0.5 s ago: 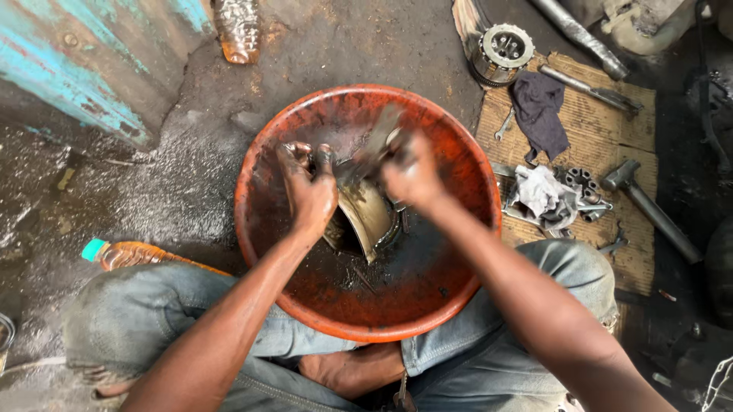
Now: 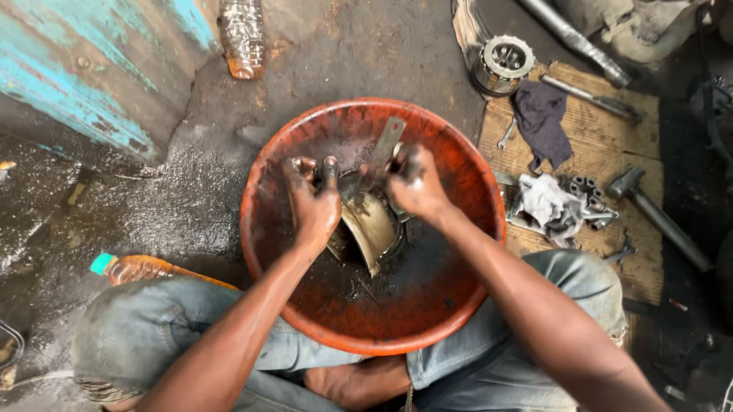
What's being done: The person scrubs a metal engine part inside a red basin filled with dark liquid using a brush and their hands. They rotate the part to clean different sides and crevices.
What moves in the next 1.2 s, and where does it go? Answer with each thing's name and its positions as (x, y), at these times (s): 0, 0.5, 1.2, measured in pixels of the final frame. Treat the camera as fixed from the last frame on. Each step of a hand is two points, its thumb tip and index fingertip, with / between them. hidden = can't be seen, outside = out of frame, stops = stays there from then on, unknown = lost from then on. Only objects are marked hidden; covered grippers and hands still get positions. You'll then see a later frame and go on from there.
metal engine part: (366, 227) (354, 224) (343, 237)
flat-handled brush: (381, 152) (396, 128) (369, 175)
left hand: (331, 166)/(295, 155) (326, 174)/(320, 163) (330, 178)/(332, 164)
right hand: (397, 169)/(388, 162) (389, 157)/(395, 157) (380, 186)/(380, 173)

